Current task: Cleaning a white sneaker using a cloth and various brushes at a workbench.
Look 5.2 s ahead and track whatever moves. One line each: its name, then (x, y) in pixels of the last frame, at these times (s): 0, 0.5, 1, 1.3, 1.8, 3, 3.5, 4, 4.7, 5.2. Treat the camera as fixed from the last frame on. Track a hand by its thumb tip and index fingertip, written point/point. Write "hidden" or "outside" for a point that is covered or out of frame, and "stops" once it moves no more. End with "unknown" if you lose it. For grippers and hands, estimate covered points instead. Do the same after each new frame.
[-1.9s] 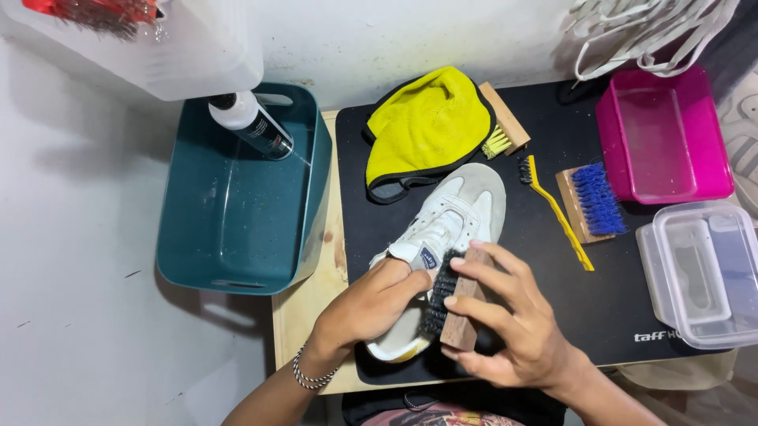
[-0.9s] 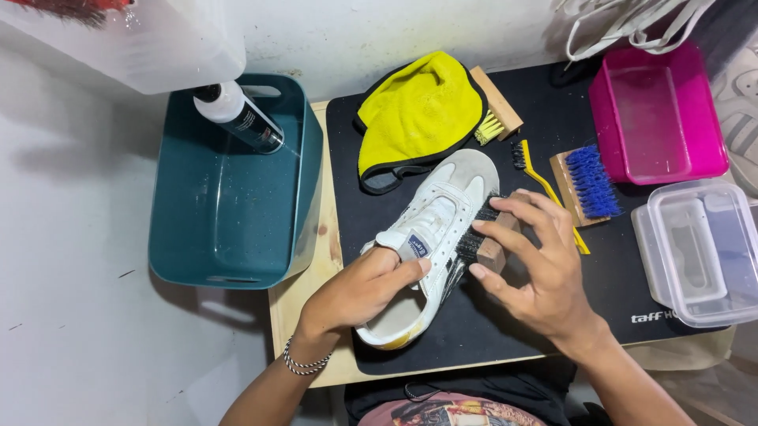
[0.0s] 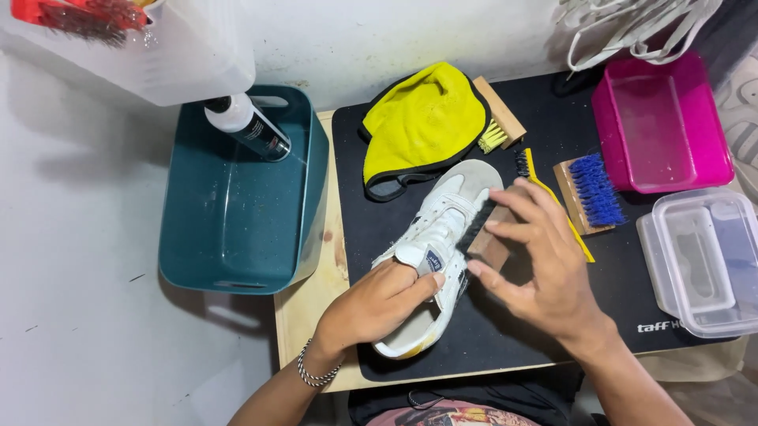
white sneaker with black stripes: (434, 251) (442, 272) (427, 280) (427, 284) (422, 291) (421, 291) (418, 298) (414, 300) (416, 296) (411, 286)
wooden brush with black bristles: (490, 232) (537, 207) (573, 226) (717, 246) outside (679, 129) (716, 120) (715, 124) (553, 268) (495, 281)
left hand: (438, 273)/(408, 291) (435, 295)/(389, 297) (437, 312)/(420, 318) (421, 294)/(427, 263) (410, 279)/(425, 267) (442, 300)/(436, 257) (450, 305)/(452, 254) (449, 307)/(451, 257) (455, 307)/(457, 258) (442, 297)/(437, 256)
right hand: (467, 275)/(489, 235) (529, 231)/(553, 186) (586, 263)/(597, 194) outside/(678, 232) outside (658, 120)/(709, 106) (711, 108)/outside (707, 117)/(754, 102) (545, 259)/(565, 209) (482, 280)/(519, 250)

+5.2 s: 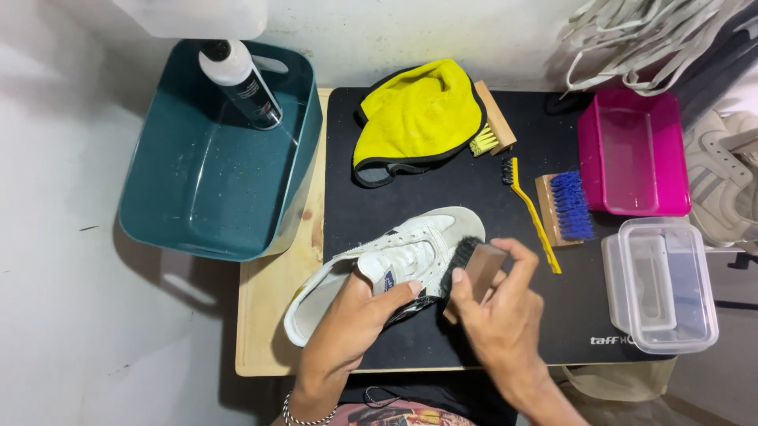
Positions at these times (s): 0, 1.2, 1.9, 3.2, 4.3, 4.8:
wooden brush with black bristles: (470, 276) (434, 313) (454, 279) (443, 273) (426, 268) (498, 220)
left hand: (419, 283)/(417, 244) (404, 288)/(405, 244) (411, 298)/(423, 264) (418, 293)/(428, 278) (410, 273)/(428, 243) (403, 265)/(418, 239)
right hand: (459, 272)/(496, 249) (437, 300)/(464, 272) (442, 278)/(453, 238) (433, 271)/(436, 233) (417, 265)/(420, 230) (485, 215)/(489, 188)

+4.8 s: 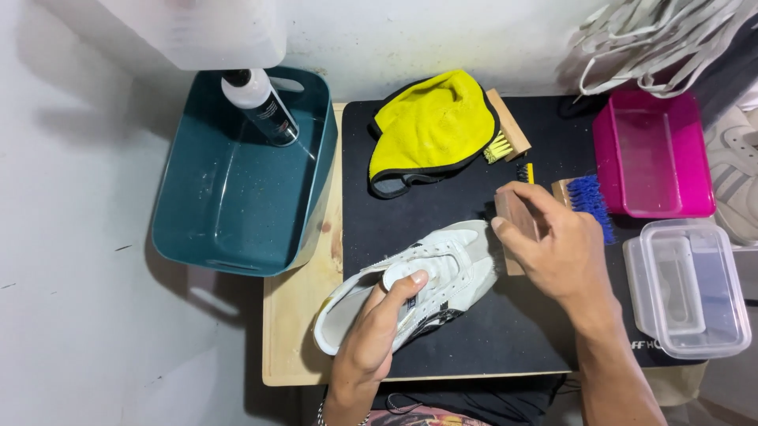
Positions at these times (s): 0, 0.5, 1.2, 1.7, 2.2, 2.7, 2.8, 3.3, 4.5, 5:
white sneaker with black stripes: (412, 282) (419, 284) (426, 288) (424, 287) (425, 281) (416, 263) (417, 257) (416, 250) (426, 260) (433, 264)
wooden brush with black bristles: (514, 227) (537, 250) (569, 289) (490, 237) (571, 213) (467, 263) (455, 286) (445, 283) (498, 293) (522, 292)
left hand: (422, 277)/(435, 249) (421, 274)/(431, 254) (465, 342)/(447, 307) (471, 338)/(457, 300) (455, 327)/(444, 284) (425, 276)/(444, 261) (419, 270)/(427, 273) (411, 257)/(431, 260) (413, 236)/(429, 240) (422, 271)/(427, 255)
right hand: (502, 223)/(503, 196) (535, 241)/(530, 214) (576, 286)/(590, 246) (492, 253)/(503, 199) (566, 222)/(575, 173) (466, 277)/(475, 236) (463, 302)/(462, 258) (441, 307)/(452, 263) (535, 288)/(494, 255) (558, 289)/(528, 248)

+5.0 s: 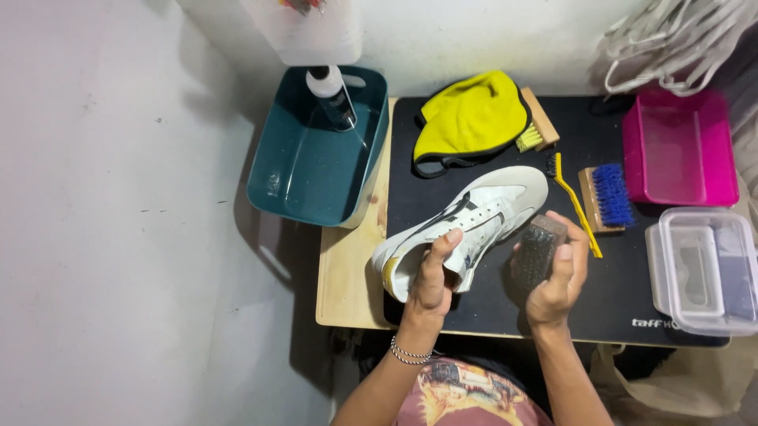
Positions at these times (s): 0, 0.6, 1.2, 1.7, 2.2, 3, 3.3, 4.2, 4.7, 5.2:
white sneaker with black stripes: (464, 232) (464, 226) (467, 212) (462, 205) (459, 210) stops
wooden brush with black bristles: (539, 252) (671, 195) (671, 156) (715, 145) (714, 153) (715, 165) (722, 161) (723, 160) (723, 170) (727, 163)
left hand: (455, 234)/(459, 227) (455, 227)/(463, 212) (463, 219)/(472, 199) (458, 211)/(466, 196) (456, 222)/(460, 200) (468, 229)/(467, 202) (455, 229)/(463, 209) (474, 235)/(470, 202) (473, 232)/(470, 199) (469, 231)/(469, 201)
right hand: (568, 247)/(547, 217) (689, 187)/(725, 162) (660, 152)/(711, 126) (700, 139)/outside (709, 147)/outside (717, 153)/(751, 155) (720, 159)/(754, 148) (722, 160)/outside (724, 160)/(747, 164) (735, 157)/(757, 151)

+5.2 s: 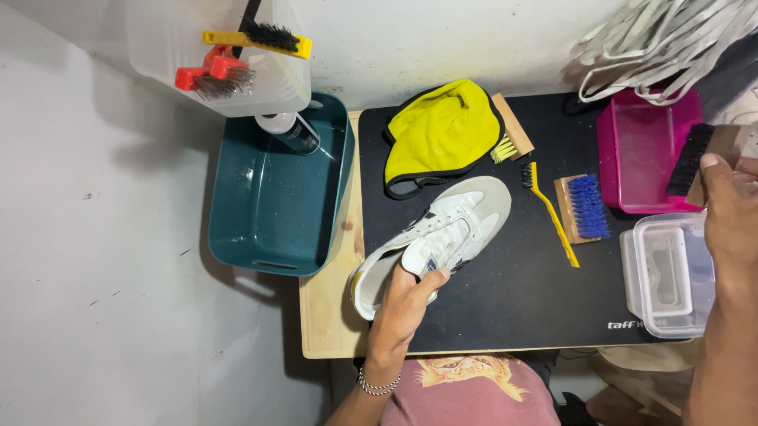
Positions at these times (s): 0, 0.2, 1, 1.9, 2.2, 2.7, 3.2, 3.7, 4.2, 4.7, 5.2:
white sneaker with black stripes: (434, 243) (434, 243) (429, 243) (425, 238) (433, 239) (421, 229) (423, 236) (426, 241) (429, 235) stops
wooden brush with black bristles: (705, 162) (704, 160) (471, 233) (428, 273) (479, 216) (448, 240) (453, 241) (469, 223) (486, 213) (462, 251) (447, 285)
left hand: (447, 268)/(447, 229) (449, 268)/(447, 227) (416, 247)/(436, 231) (384, 247)/(423, 223) (435, 264)/(435, 221) (417, 234)/(427, 213) (411, 239)/(429, 222) (407, 230)/(433, 214) (432, 239)/(441, 228) (426, 237)/(428, 251) (425, 230)/(435, 235)
right hand: (713, 157)/(735, 150) (715, 159)/(724, 173) (470, 258)/(468, 220) (412, 283)/(425, 255) (459, 219)/(478, 203) (427, 259)/(445, 230) (427, 256)/(444, 229) (440, 237)/(458, 215) (459, 230)/(482, 209) (436, 267)/(451, 248) (428, 309)/(439, 289)

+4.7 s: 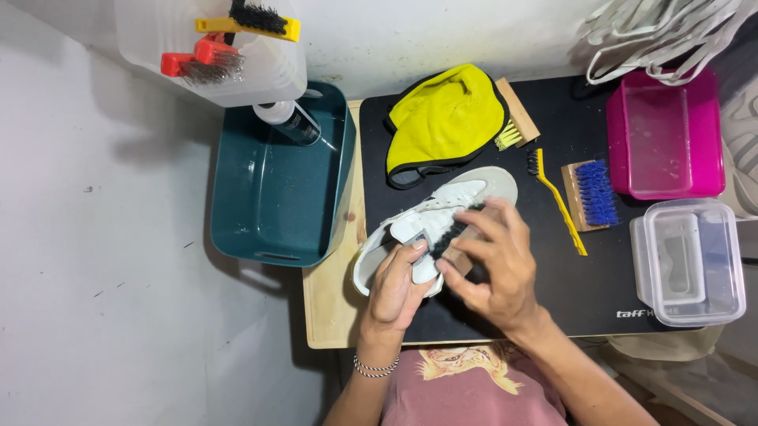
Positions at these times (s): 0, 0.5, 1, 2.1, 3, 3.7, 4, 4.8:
wooden brush with black bristles: (463, 245) (448, 279) (440, 277) (475, 235) (439, 262) (474, 239) (441, 278) (480, 216)
left hand: (426, 231)/(429, 246) (425, 225)/(435, 230) (418, 233)/(437, 233) (406, 225)/(440, 213) (386, 220)/(446, 211) (402, 209)/(434, 199) (397, 204)/(437, 196) (397, 207)/(430, 192)
right hand: (437, 261)/(452, 243) (429, 304)/(440, 284) (419, 299)/(431, 275) (449, 250)/(464, 232) (416, 287)/(434, 268) (446, 261)/(459, 243) (419, 302)/(429, 282) (444, 237)/(460, 223)

